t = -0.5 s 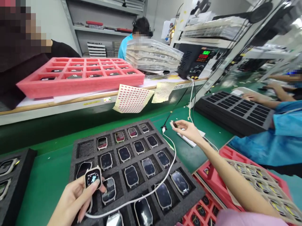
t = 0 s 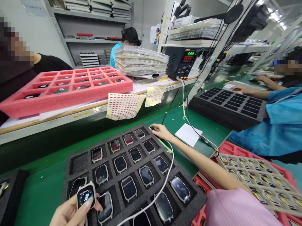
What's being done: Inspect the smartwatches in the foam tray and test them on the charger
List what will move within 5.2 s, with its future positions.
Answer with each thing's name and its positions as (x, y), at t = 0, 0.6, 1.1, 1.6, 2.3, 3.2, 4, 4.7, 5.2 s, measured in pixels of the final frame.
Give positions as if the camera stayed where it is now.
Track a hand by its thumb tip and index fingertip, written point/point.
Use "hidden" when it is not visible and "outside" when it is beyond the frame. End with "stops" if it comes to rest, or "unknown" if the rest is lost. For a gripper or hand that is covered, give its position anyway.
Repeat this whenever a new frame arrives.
black charging puck with white cable: (82, 203) (84, 199) (80, 191) (77, 196) (70, 203) (69, 208) (78, 183) (78, 181) (70, 197)
silver smartwatch: (87, 193) (89, 189) (87, 179) (87, 182) (84, 189) (81, 195) (78, 156) (79, 158) (79, 158)
silver smartwatch: (97, 154) (97, 154) (97, 154) (97, 154) (97, 154) (97, 154) (92, 153) (87, 152) (76, 183)
right hand: (150, 130)/(149, 128) (145, 125)/(143, 120) (82, 191)/(73, 180) (85, 190)/(73, 181) (80, 199)/(67, 185) (79, 193)/(62, 192) (75, 165)/(72, 152) (83, 160)/(81, 150) (78, 194)/(66, 184)

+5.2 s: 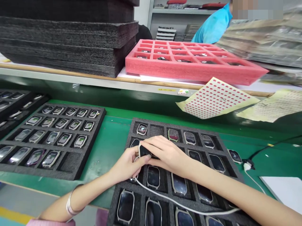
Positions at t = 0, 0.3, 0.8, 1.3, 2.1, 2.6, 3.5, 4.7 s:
black charging puck with white cable: (139, 157) (140, 155) (142, 153) (145, 150) (164, 160) hidden hidden (162, 162)
silver smartwatch: (144, 151) (145, 156) (145, 156) (157, 132) stops
greenish smartwatch: (174, 135) (174, 135) (174, 135) (175, 137) (178, 141) (161, 160) (161, 166) (174, 137)
left hand: (152, 155)/(150, 157) (152, 159)/(151, 160) (151, 159)/(150, 161) (154, 164)/(150, 157) (177, 178)/(173, 166) (171, 167)/(167, 166) (169, 172)/(166, 171) (173, 179)/(168, 169)
right hand: (145, 161)/(140, 146) (145, 168)/(140, 147) (144, 169)/(141, 147) (155, 139)/(152, 127) (176, 150)/(172, 135) (164, 171)/(157, 155) (161, 179)/(157, 154) (177, 140)/(174, 128)

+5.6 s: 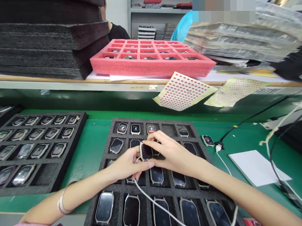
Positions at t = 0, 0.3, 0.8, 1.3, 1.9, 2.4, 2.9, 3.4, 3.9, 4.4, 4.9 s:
black charging puck with white cable: (140, 157) hidden hidden hidden hidden (149, 157) (149, 158) (141, 159) hidden hidden hidden
silver smartwatch: (146, 151) (144, 153) (145, 157) (145, 158) (146, 160) (171, 131) stops
silver smartwatch: (183, 131) (183, 131) (183, 131) (183, 131) (183, 131) (185, 130) (187, 130) (147, 154) (145, 157) (147, 159) (145, 153)
left hand: (155, 164)/(152, 157) (151, 156)/(150, 156) (152, 162)/(149, 162) (153, 163)/(151, 162) (153, 164)/(151, 164) (159, 174)/(156, 165) (156, 175)/(156, 166) (155, 164)/(152, 160) (153, 162)/(148, 162) (155, 164)/(150, 164) (146, 153)/(145, 164)
right hand: (150, 159)/(143, 147) (147, 160)/(141, 148) (147, 164)/(140, 147) (145, 168)/(141, 149) (145, 170)/(141, 151) (175, 135)/(171, 122) (185, 134)/(181, 126) (148, 161)/(142, 148) (147, 168)/(141, 148) (147, 170)/(142, 151) (144, 160)/(141, 146)

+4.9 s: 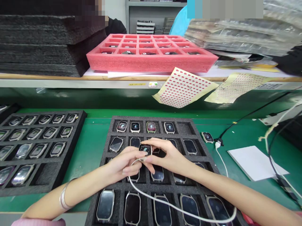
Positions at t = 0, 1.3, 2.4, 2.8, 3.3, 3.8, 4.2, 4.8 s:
black charging puck with white cable: hidden hidden hidden hidden hidden (143, 159) (148, 157) (149, 158)
silver smartwatch: (145, 151) (146, 157) (146, 157) (146, 158) (146, 157) (149, 154) (186, 130) (186, 129)
left hand: (146, 151)/(145, 162) (151, 162)/(152, 160) (151, 163)/(151, 162) (151, 164)/(152, 162) (152, 164)/(151, 163) (156, 171)/(154, 160) (156, 173)/(156, 165) (157, 180)/(157, 164)
right hand: (144, 158)/(141, 144) (148, 165)/(141, 146) (146, 166)/(142, 147) (146, 167)/(143, 147) (147, 167)/(142, 146) (151, 161)/(145, 143) (188, 132)/(184, 120) (192, 154)/(189, 143)

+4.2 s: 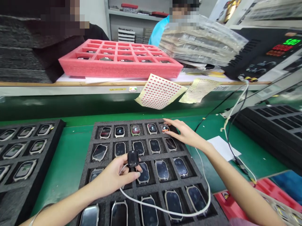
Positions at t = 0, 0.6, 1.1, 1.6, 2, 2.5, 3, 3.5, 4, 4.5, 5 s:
black charging puck with white cable: (133, 159) (134, 159) (127, 165) hidden hidden hidden hidden (133, 165) (134, 164) (134, 162) hidden
silver smartwatch: (171, 144) (172, 144) (131, 160) (129, 158) (128, 161) (129, 163) (130, 163) (144, 153) (174, 145) (171, 143) (171, 143)
silver smartwatch: (155, 146) (155, 146) (155, 146) (155, 146) (155, 146) (155, 146) (155, 146) (155, 146) (155, 146) (156, 143) (129, 157)
left hand: (140, 173)/(141, 165) (142, 180)/(142, 164) (140, 180)/(138, 164) (139, 164)/(138, 161) (137, 168)/(133, 167) (137, 169)/(134, 168) (139, 169)/(135, 169) (144, 181)/(142, 171) (144, 177)/(144, 172) (142, 177)/(142, 169) (139, 164)/(137, 164)
right hand: (168, 130)/(163, 119) (172, 149)/(169, 140) (134, 167)/(127, 152) (132, 165)/(125, 150) (132, 168)/(125, 152) (131, 170)/(126, 153) (132, 170)/(127, 155) (147, 161)/(140, 144) (169, 149)/(162, 143) (156, 150)/(151, 139) (134, 164)/(125, 152)

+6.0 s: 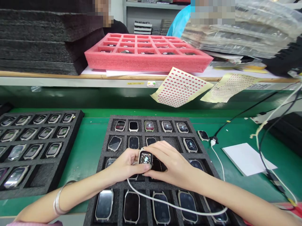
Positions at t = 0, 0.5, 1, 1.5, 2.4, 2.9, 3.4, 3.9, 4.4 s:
silver smartwatch: (146, 159) (171, 143) hidden hidden hidden hidden hidden (171, 141) (171, 141)
silver smartwatch: (151, 141) (151, 141) (152, 144) (152, 144) (141, 150) (142, 155) (143, 157) stops
left hand: (155, 167)/(147, 168) (155, 169)/(153, 158) (155, 168)/(152, 159) (154, 165)/(151, 155) (152, 154)/(149, 156) (151, 160)/(150, 161) stops
right hand: (145, 170)/(142, 151) (173, 148)/(168, 135) (153, 148)/(152, 143) (156, 149)/(152, 144) (145, 154)/(140, 146) (144, 166)/(140, 146) stops

